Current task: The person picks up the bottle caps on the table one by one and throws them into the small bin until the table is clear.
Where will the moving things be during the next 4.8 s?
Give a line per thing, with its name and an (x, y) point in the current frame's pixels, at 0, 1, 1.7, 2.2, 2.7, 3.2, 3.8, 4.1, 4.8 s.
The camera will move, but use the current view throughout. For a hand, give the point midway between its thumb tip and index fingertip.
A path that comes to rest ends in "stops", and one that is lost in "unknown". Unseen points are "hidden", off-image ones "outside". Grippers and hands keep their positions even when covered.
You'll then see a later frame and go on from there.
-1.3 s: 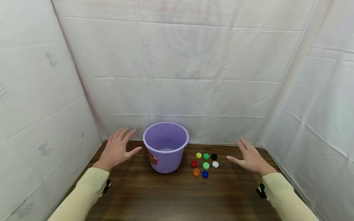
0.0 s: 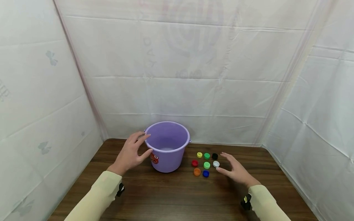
blue bottle cap: (206, 174) (206, 174) (206, 174) (206, 174) (206, 174) (206, 174) (206, 174) (207, 171) (210, 164)
left hand: (146, 144) (153, 151) stops
right hand: (215, 162) (206, 168) (202, 173) (201, 173) (201, 174) (200, 175) (200, 175) (202, 172) (205, 166)

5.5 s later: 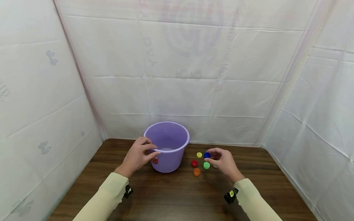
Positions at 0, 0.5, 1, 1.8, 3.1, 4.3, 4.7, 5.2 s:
blue bottle cap: (207, 155) (204, 147) (198, 141) (189, 134) (180, 132) hidden hidden hidden
right hand: (202, 157) (198, 148) (192, 142) (183, 136) (175, 133) (177, 130) (181, 131) (188, 137)

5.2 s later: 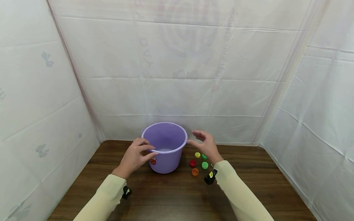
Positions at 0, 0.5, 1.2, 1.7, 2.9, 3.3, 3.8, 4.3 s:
right hand: (185, 138) (194, 143) (203, 152) (207, 156) (210, 161) stops

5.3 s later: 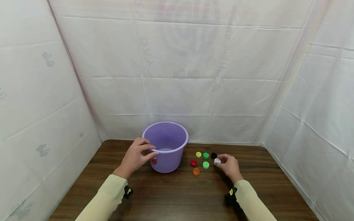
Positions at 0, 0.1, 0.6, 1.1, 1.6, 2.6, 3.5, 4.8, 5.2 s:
white bottle cap: (217, 161) (217, 160) (216, 157) (213, 153) (209, 148) (195, 140) (186, 135) (179, 134) (179, 134)
right hand: (212, 161) (212, 160) (210, 157) (208, 154) (203, 148) (189, 140) (180, 135) (173, 134) (173, 134)

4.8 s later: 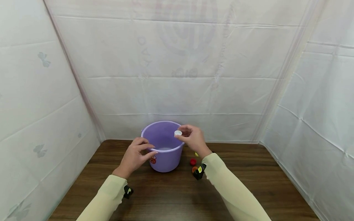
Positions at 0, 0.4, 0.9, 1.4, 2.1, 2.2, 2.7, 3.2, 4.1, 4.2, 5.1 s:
right hand: (172, 133) (171, 133) (170, 134) (173, 131) (178, 132) (179, 132) (184, 135) (189, 139) (196, 149) (196, 150) (198, 158)

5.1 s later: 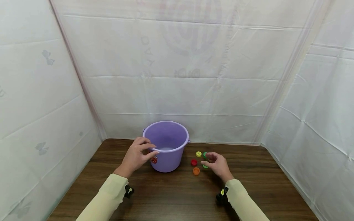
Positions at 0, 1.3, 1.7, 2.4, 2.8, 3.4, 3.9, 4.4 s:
light green bottle cap: (206, 165) (206, 163) (206, 163) (207, 163) (207, 162) (205, 158) (202, 153) (200, 149)
right hand: (199, 159) (200, 164) (201, 164) (202, 164) (202, 163) (199, 159) (197, 155) (195, 151)

